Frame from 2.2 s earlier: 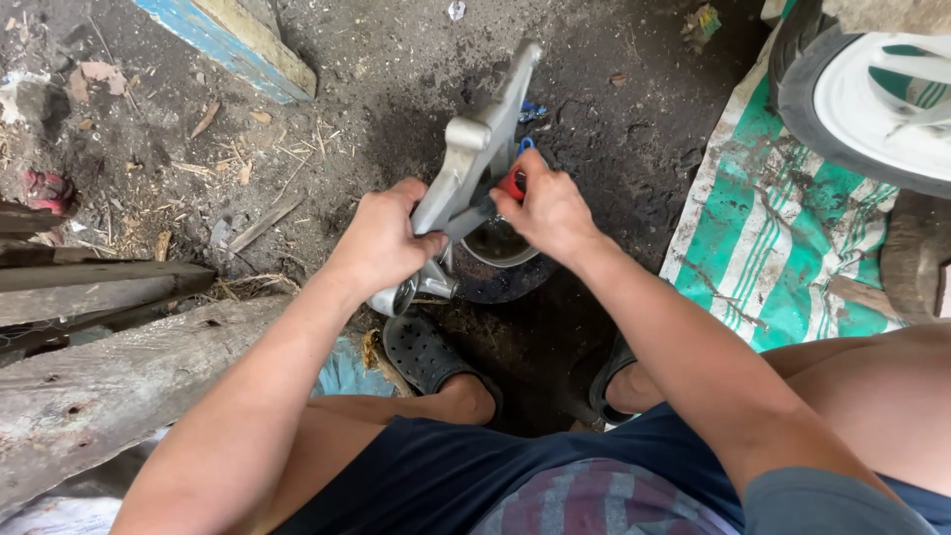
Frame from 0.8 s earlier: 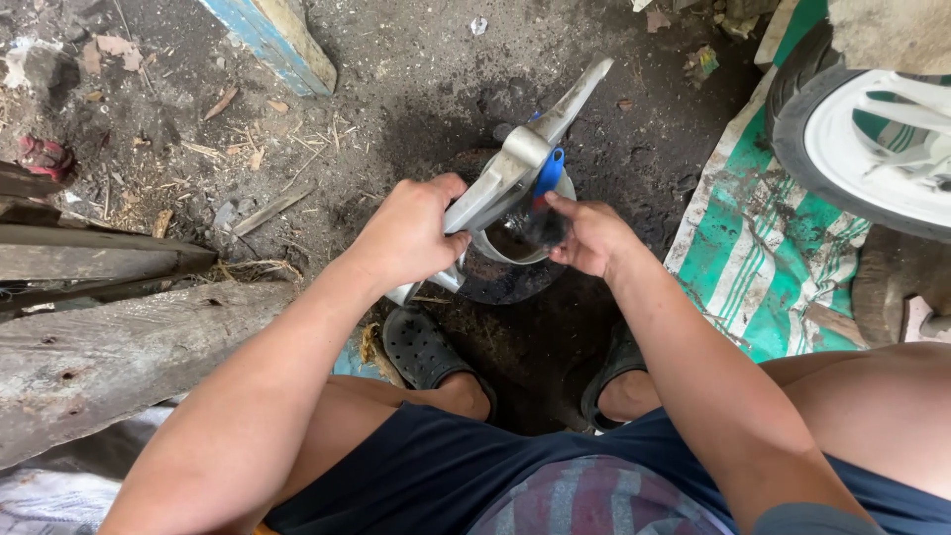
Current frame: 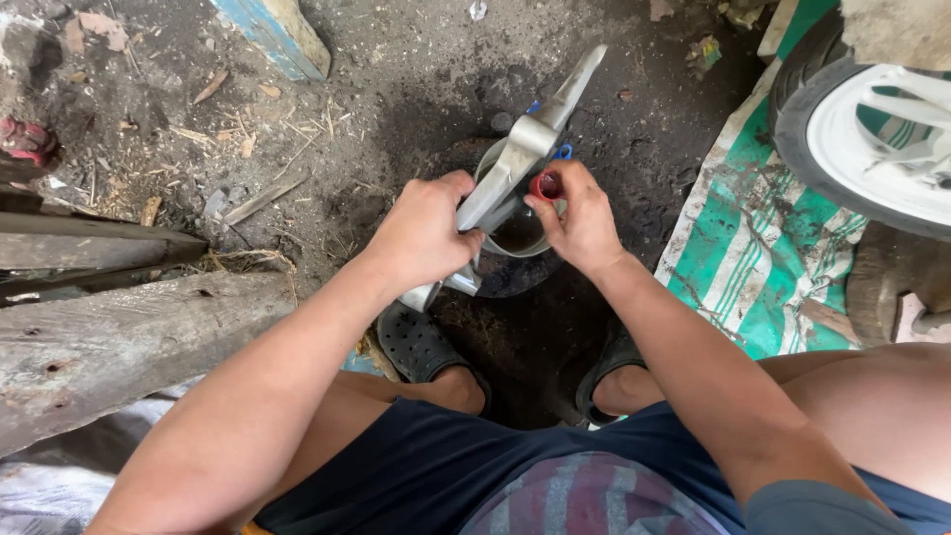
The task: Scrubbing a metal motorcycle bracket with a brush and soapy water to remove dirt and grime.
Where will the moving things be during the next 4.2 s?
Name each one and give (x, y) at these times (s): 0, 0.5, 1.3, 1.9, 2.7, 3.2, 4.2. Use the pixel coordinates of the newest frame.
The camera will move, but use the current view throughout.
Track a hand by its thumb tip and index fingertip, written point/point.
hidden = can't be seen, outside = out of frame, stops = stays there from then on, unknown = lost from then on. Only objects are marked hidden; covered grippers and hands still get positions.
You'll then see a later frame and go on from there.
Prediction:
silver metal motorcycle bracket: (508, 171) (505, 164) (510, 174) (514, 175) (505, 181) (493, 168) (485, 161)
red-handled scrub brush: (542, 186) (526, 203) (551, 201) (529, 214) (536, 198) (510, 215) (520, 180)
left hand: (484, 238)/(475, 208) (495, 225)/(483, 203) (489, 242)/(483, 211) (494, 240)/(486, 206) (468, 241)/(468, 216) (462, 231)/(456, 208) (470, 210)/(465, 196)
right hand: (525, 198)/(544, 172) (526, 197)/(521, 180) (536, 205)/(551, 182) (518, 206)/(528, 189) (518, 218)/(536, 193) (495, 232)/(508, 200) (504, 183)/(522, 168)

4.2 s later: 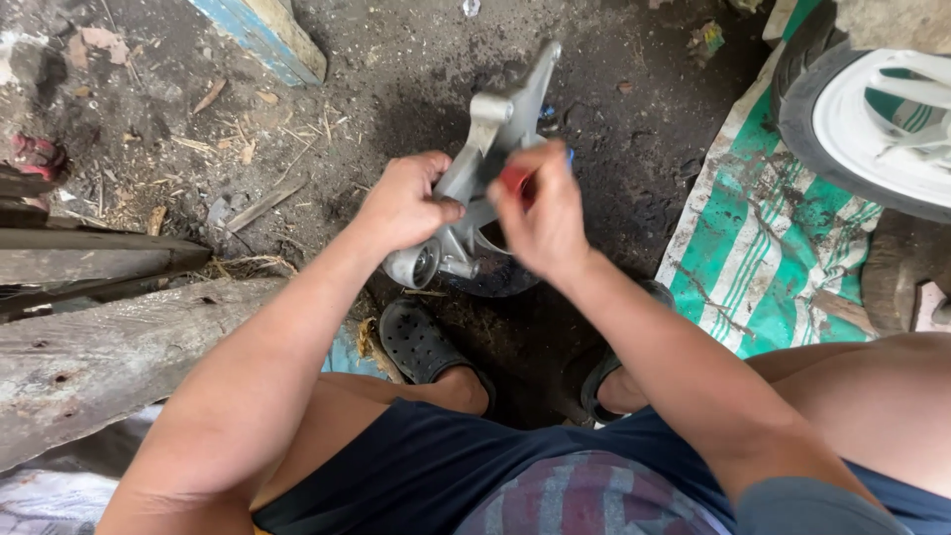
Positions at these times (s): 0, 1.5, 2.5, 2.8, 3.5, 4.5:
silver metal motorcycle bracket: (475, 160) (497, 183) (478, 166) (490, 185) (504, 204) (528, 202)
red-handled scrub brush: (510, 178) (523, 216) (574, 89) (649, 86) (594, 127) (663, 102)
left hand: (461, 210)/(456, 196) (487, 230)/(484, 209) (444, 210)/(451, 192) (437, 240)/(454, 220) (460, 248)/(484, 220) (485, 240)/(492, 225)
right hand: (494, 182)/(511, 167) (515, 223)/(518, 199) (570, 101)/(585, 77) (635, 100)/(657, 71) (581, 147)/(588, 119) (656, 116)/(664, 94)

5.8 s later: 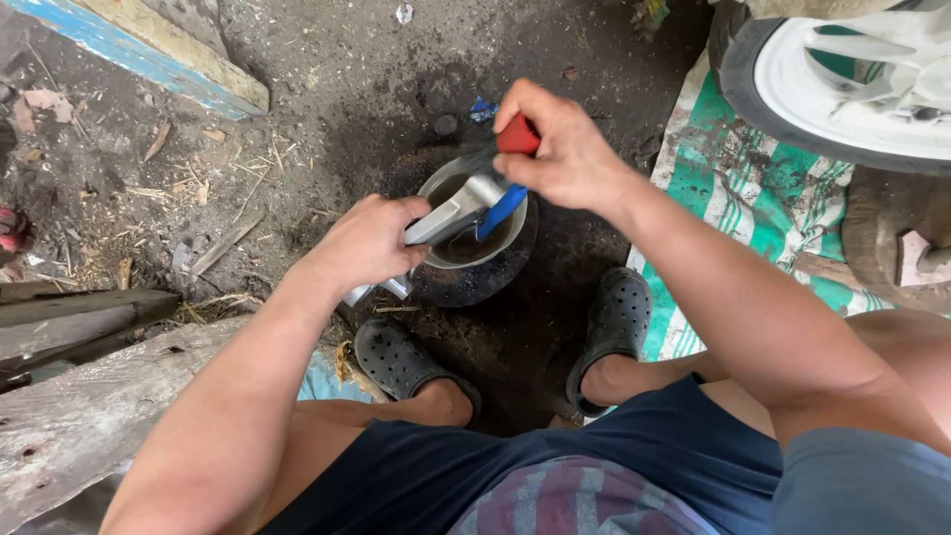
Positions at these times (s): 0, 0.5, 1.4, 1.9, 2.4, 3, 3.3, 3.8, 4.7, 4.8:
silver metal motorcycle bracket: (453, 214) (455, 210) (455, 198) (456, 201) (453, 208) (450, 211) (427, 231) (412, 262) (405, 252) (468, 198)
red-handled scrub brush: (513, 141) (523, 136) (552, 112) (576, 76) (506, 130) (535, 113) (496, 144) (412, 236) (390, 230) (354, 270)
left hand: (424, 255)/(430, 239) (427, 256)/(438, 226) (425, 244)/(433, 223) (425, 248)/(431, 225) (428, 249)/(430, 230) (405, 295)/(399, 218) (380, 311)/(380, 248) (405, 311)/(402, 251) (414, 311)/(405, 260) (417, 312)/(405, 266)
right hand: (501, 160)/(506, 134) (520, 155)/(518, 137) (556, 133)/(548, 117) (574, 101)/(567, 71) (503, 160)/(490, 126) (536, 134)/(531, 96) (504, 156)/(485, 126) (426, 247)/(401, 226) (408, 253)/(380, 231) (373, 283)/(342, 274)

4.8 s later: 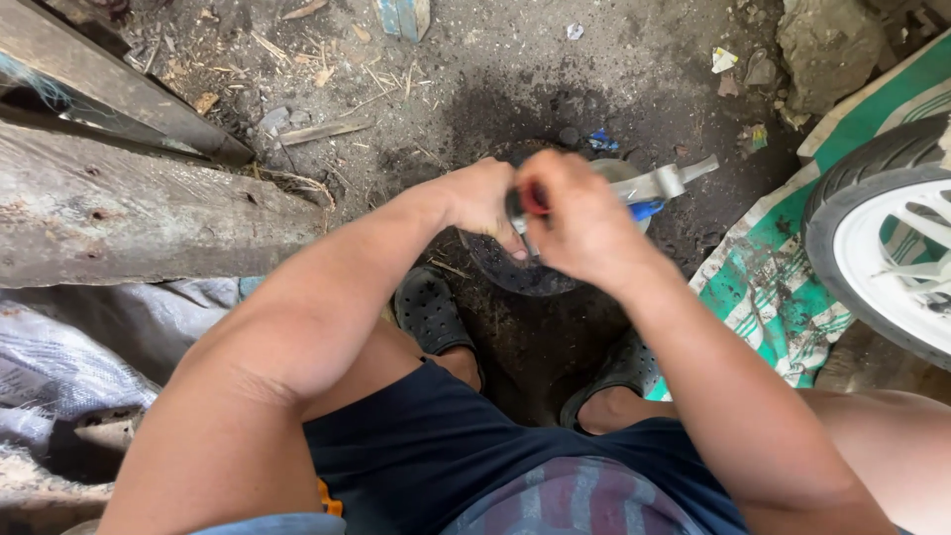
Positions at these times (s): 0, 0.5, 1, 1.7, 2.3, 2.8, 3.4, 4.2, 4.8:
silver metal motorcycle bracket: (632, 190) (643, 187) (566, 203) (600, 193) (599, 191) (598, 193) (610, 195) (602, 91) (589, 32)
red-handled scrub brush: (529, 198) (518, 188) (619, 188) (514, 266) (533, 244) (535, 244) (619, 231) hidden hidden
left hand: (530, 267)/(526, 224) (527, 266)/(531, 220) (527, 257)/(543, 204) (571, 184)/(548, 196) (572, 188)/(546, 197) (566, 190)/(538, 198) (601, 228)/(543, 191) (557, 120)/(548, 109) (530, 91)/(516, 96)
right hand: (531, 219)/(523, 195) (527, 229)/(513, 183) (609, 205)/(620, 171) (518, 261)/(526, 248) (526, 247)/(543, 233) (524, 248)/(547, 227) (608, 238)/(630, 221) (585, 229)/(586, 215) (531, 233)/(540, 236)

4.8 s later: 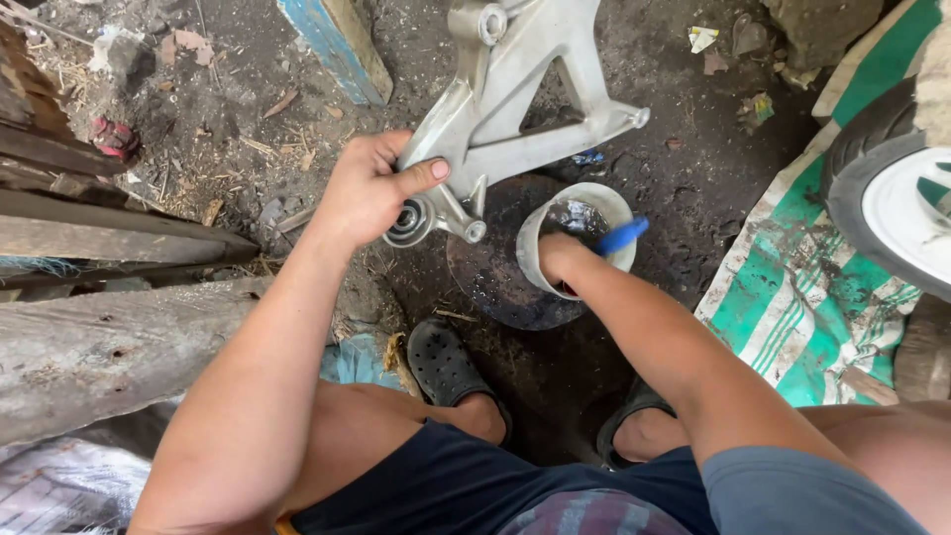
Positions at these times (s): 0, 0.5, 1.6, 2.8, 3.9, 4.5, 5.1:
silver metal motorcycle bracket: (498, 104) (490, 151) (564, 145) (467, 148) (520, 165) (472, 170) (477, 177)
red-handled scrub brush: hidden (548, 241) (564, 267) (564, 267) (564, 267) hidden hidden
left hand: (453, 172)/(444, 178) (438, 165)/(446, 178) (490, 174)/(432, 127) (412, 125)/(351, 99) (532, 175)/(523, 99) (487, 133)/(455, 96) (464, 112)/(433, 92)
right hand: (534, 263)/(546, 263) (566, 246)/(565, 247) (717, 134)/(685, 151) (557, 223)/(557, 234) (605, 79)/(596, 98) (560, 229)/(562, 234) (561, 131)/(563, 147)

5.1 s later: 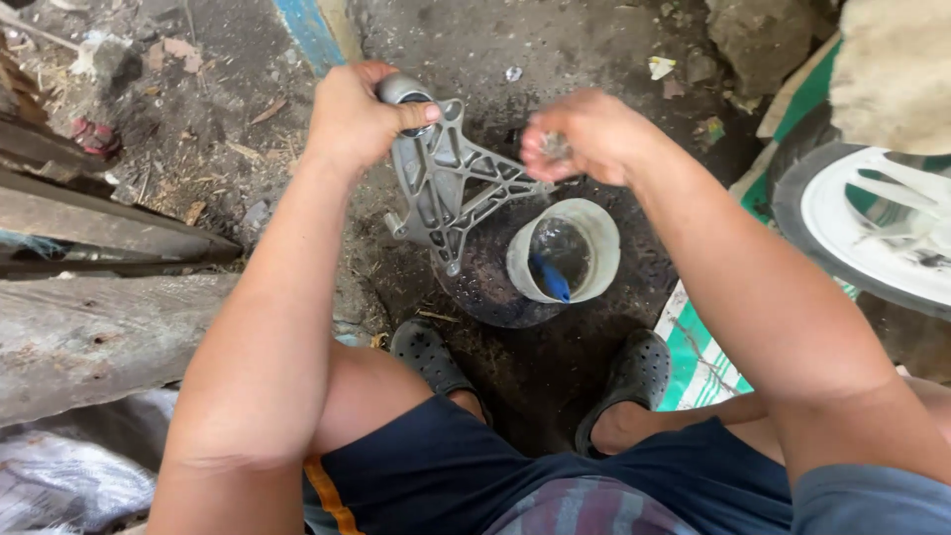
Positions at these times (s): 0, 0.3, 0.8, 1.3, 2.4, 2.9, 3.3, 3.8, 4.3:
silver metal motorcycle bracket: (453, 175) (467, 170) (424, 157) (419, 152) (475, 130) (480, 122) (493, 95) (513, 98) (551, 91)
left hand: (442, 114)/(413, 96) (467, 149)/(455, 99) (428, 129)/(396, 69) (396, 98)/(361, 73) (375, 30)/(382, 18) (368, 98)/(349, 74) (348, 60)/outside (332, 1)/outside (385, 46)/(378, 57)
right hand: (529, 134)/(531, 148) (451, 43)/(442, 57) (580, 254)/(572, 266) (553, 223)/(558, 235) (607, 148)/(609, 149) (588, 190)/(599, 168) (532, 187)/(529, 167) (547, 151)/(567, 129) (577, 126)/(599, 86)

